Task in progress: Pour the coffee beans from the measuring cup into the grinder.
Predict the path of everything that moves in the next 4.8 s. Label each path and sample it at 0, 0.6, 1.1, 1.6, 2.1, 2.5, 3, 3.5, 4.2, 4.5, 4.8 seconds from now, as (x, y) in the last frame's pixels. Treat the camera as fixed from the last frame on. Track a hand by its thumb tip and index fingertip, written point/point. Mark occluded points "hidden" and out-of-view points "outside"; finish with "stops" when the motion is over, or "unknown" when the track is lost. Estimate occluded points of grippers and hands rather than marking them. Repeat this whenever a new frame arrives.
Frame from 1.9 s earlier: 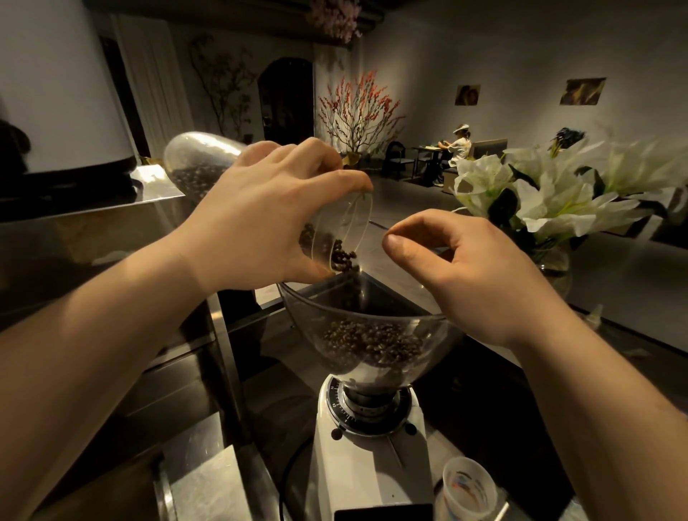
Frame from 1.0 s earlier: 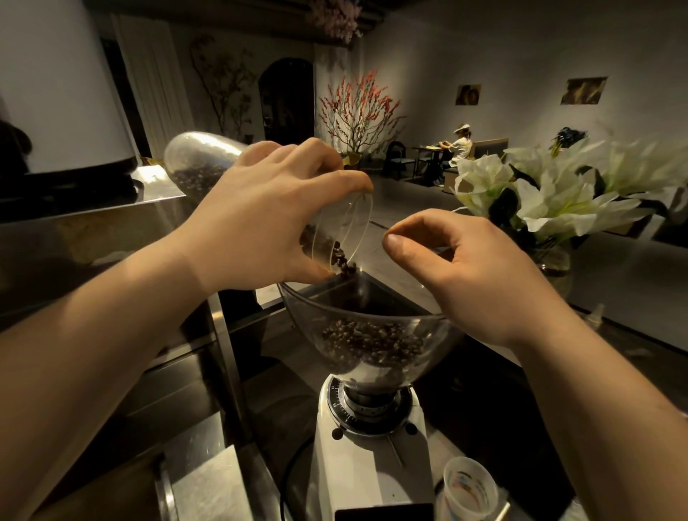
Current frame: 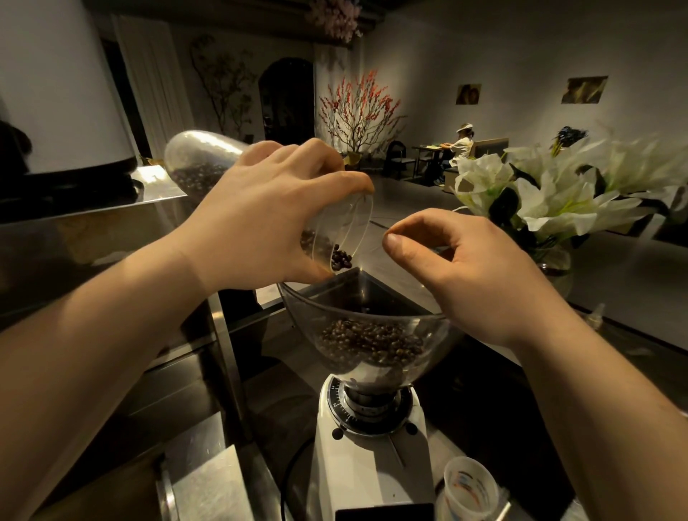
left hand: (340, 269)/(369, 175) (340, 268)/(369, 175) (340, 269)/(371, 177) (341, 269)/(371, 177) (342, 269)/(372, 177) (342, 269)/(370, 178) (339, 269)/(371, 177) (341, 268)/(369, 178) (340, 269)/(370, 179) (342, 269)/(376, 184) (341, 273)/(379, 187)

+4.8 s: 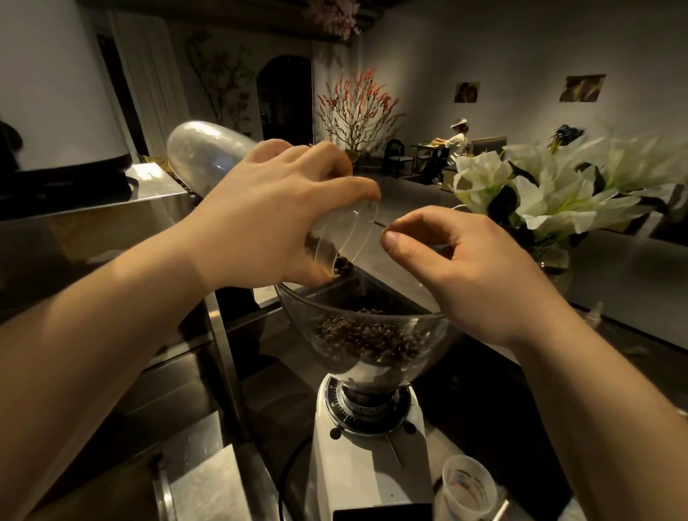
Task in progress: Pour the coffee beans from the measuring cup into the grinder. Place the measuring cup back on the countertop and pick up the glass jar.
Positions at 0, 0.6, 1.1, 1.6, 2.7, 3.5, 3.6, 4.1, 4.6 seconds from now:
tall clear plastic measuring cup: (274, 197) (280, 198) (288, 198) (298, 204) (303, 210) (117, 306) (126, 355) (234, 516) outside
left hand: (338, 271)/(377, 184) (349, 273)/(378, 191) (348, 279)/(379, 201) (343, 298)/(394, 237) (364, 283)/(411, 219) (170, 351)/(85, 243) (162, 415)/(110, 304) outside/(228, 472) outside/(229, 498)
right hand: (390, 224)/(381, 230) (386, 225)/(383, 231) (389, 228)/(384, 237) (390, 236)/(392, 258) (397, 231)/(404, 244) outside/(68, 292) outside/(110, 337) outside/(263, 486) outside/(272, 511)

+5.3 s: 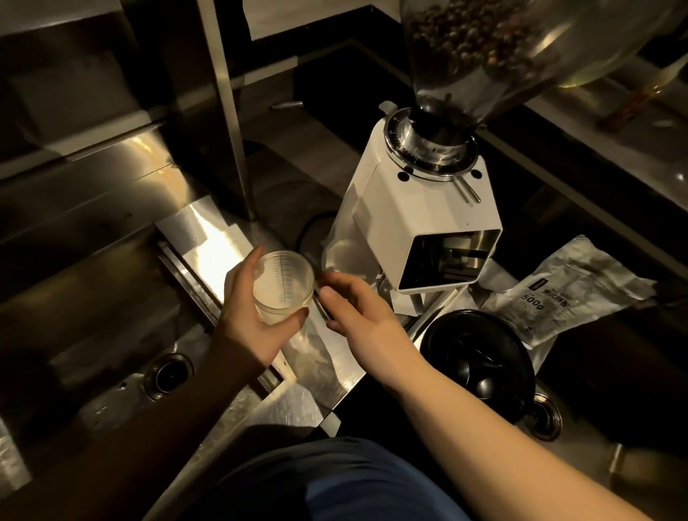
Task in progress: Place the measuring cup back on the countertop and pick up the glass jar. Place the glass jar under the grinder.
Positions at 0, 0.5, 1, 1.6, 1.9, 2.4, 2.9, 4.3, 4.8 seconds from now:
tall clear plastic measuring cup: (283, 288) (297, 304) (297, 304) (297, 304) (297, 304) (297, 304) (297, 304) (297, 304) hidden
small clear dome-shaped jar: (669, 137) (669, 137) (669, 137) (669, 137) (669, 137) (669, 137) (669, 137) (622, 252) (333, 284)
left hand: (301, 314)/(262, 250) (345, 306)/(330, 252) (483, 342)/(501, 322) (536, 333)/(536, 314) (523, 330)/(525, 310) (553, 321)/(557, 301) outside (652, 308)/(646, 192) (350, 315)/(309, 243)
right hand: (325, 288)/(325, 274) (360, 307)/(348, 299) (486, 327)/(469, 322) (533, 327)/(529, 320) (545, 333)/(540, 326) (570, 339)/(565, 332) outside outside (329, 329)/(345, 242)

